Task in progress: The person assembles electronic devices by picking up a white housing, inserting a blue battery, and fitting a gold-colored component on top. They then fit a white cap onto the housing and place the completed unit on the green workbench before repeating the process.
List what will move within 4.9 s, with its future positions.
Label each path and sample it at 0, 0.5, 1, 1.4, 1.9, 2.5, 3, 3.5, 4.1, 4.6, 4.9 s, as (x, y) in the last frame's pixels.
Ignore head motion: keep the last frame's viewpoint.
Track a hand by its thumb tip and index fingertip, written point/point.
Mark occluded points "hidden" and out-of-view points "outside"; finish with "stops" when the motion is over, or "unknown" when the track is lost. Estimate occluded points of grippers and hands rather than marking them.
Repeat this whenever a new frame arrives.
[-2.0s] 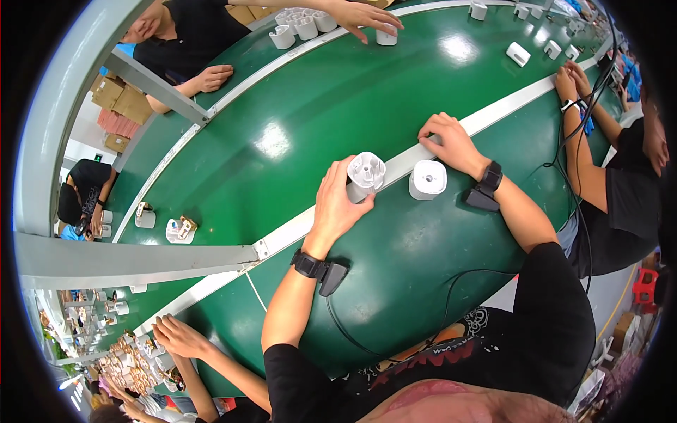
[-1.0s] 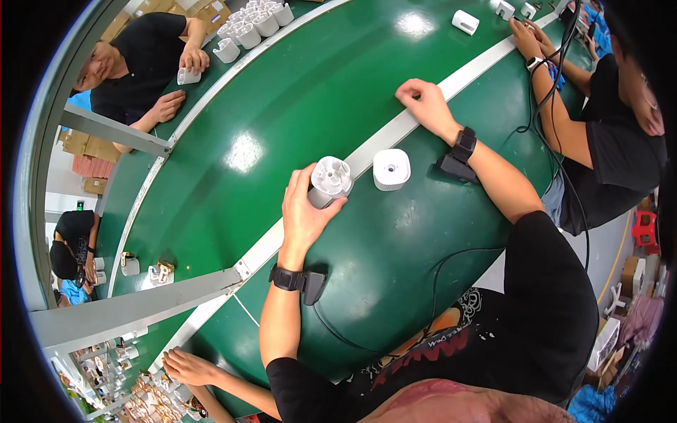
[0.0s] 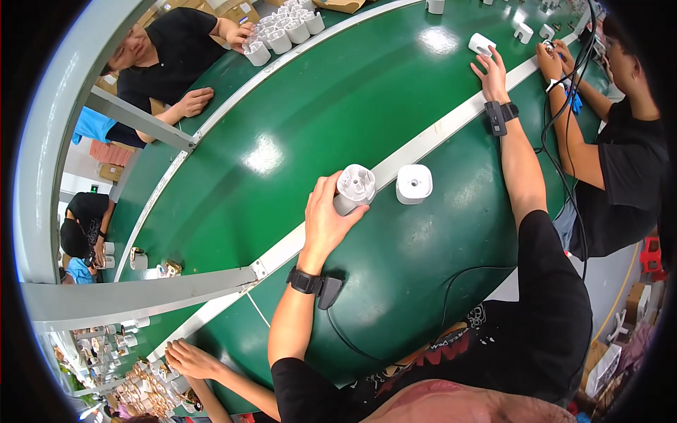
ribbed white housing: (481, 44) (481, 44) (476, 50) (463, 80) (385, 195) (360, 184) (344, 190) stops
left hand: (364, 208)/(345, 173) (364, 207)/(343, 173) (363, 207)/(342, 174) (361, 208)/(340, 174) (358, 210)/(338, 175) (359, 209)/(338, 175) (362, 216)/(346, 183) (358, 217)/(346, 187) (359, 215)/(343, 180) stops
right hand: (481, 55)/(488, 47) (477, 54)/(477, 45) (481, 54)/(480, 46) (478, 58)/(473, 53) (388, 148)/(379, 146) (379, 172)/(367, 158) (370, 204)/(352, 197) (370, 203)/(351, 201) (369, 199)/(348, 198) (369, 203)/(352, 201) (371, 201)/(356, 200)

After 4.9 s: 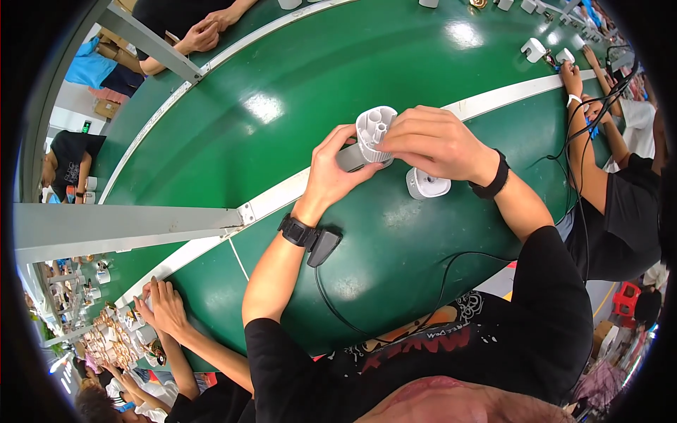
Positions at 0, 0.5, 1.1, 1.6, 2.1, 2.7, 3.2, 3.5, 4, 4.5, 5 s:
notched white housing: (533, 50) (533, 50) (533, 50) (533, 50) (533, 50) (533, 50) (533, 50) (533, 50) (533, 50) (533, 50) (506, 54)
right hand: (399, 151)/(387, 144) (398, 161)/(371, 100) (398, 160)/(378, 118) (399, 168)/(375, 110) (390, 167)/(371, 99) (397, 164)/(370, 108) (396, 166)/(371, 111) (393, 168)/(368, 108) (391, 172)/(366, 100) (485, 47)/(494, 27) (483, 55)/(492, 36)

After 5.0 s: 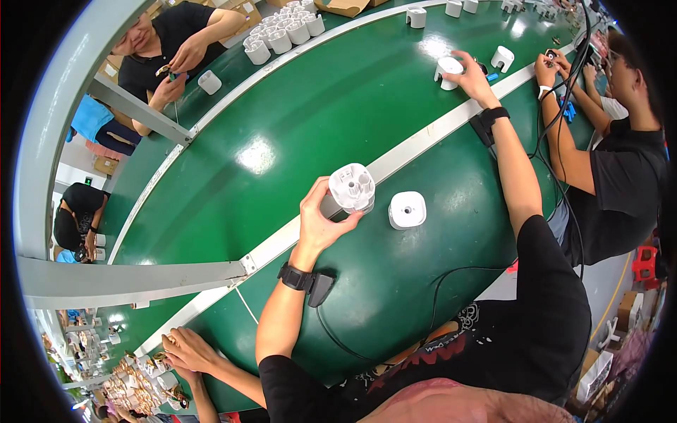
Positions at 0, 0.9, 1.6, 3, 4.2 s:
ribbed white housing: (352, 187) (352, 198) (351, 200) (325, 242) (326, 235)
notched white housing: (449, 72) (339, 177) (342, 177) (377, 167) (334, 159)
left hand: (359, 211)/(344, 182) (359, 212)/(343, 182) (358, 212)/(342, 181) (312, 259)/(309, 227) (332, 182)/(320, 144)
right hand: (442, 73)/(448, 51) (369, 196)/(324, 118) (374, 194)/(321, 153) (397, 162)/(384, 137) (344, 179)/(325, 140)

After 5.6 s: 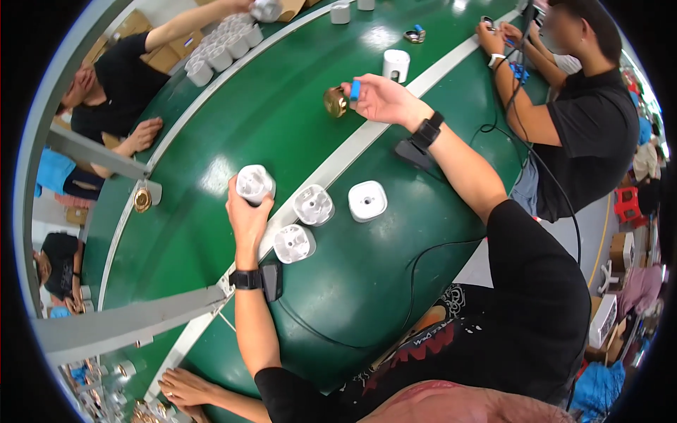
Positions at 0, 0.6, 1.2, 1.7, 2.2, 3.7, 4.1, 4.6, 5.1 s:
notched white housing: (255, 184) (248, 190) (270, 178) (266, 183) (265, 187) (194, 215) (179, 232) stops
notched white housing: (396, 66) (396, 66) (396, 66) (396, 66) (396, 66) (342, 96) (315, 118) (247, 191) (247, 188)
gold component with blue battery: (337, 100) (331, 78) (275, 121) (261, 138) (257, 161) (195, 198) (180, 215) stops
left hand: (266, 194)/(245, 176) (269, 191)/(247, 172) (292, 185)/(273, 156) (297, 186)/(278, 155) (294, 186)/(276, 157) (208, 204)/(180, 201) (258, 191)/(233, 164) (282, 188)/(256, 165) (278, 188)/(255, 168)
right hand: (355, 79)/(345, 86) (346, 90)/(337, 95) (292, 136)/(290, 134) (293, 147)/(292, 147) (298, 159)/(270, 152) (355, 100)/(341, 77) (327, 114)/(322, 97) (320, 99)/(314, 101) (392, 63)/(379, 49)

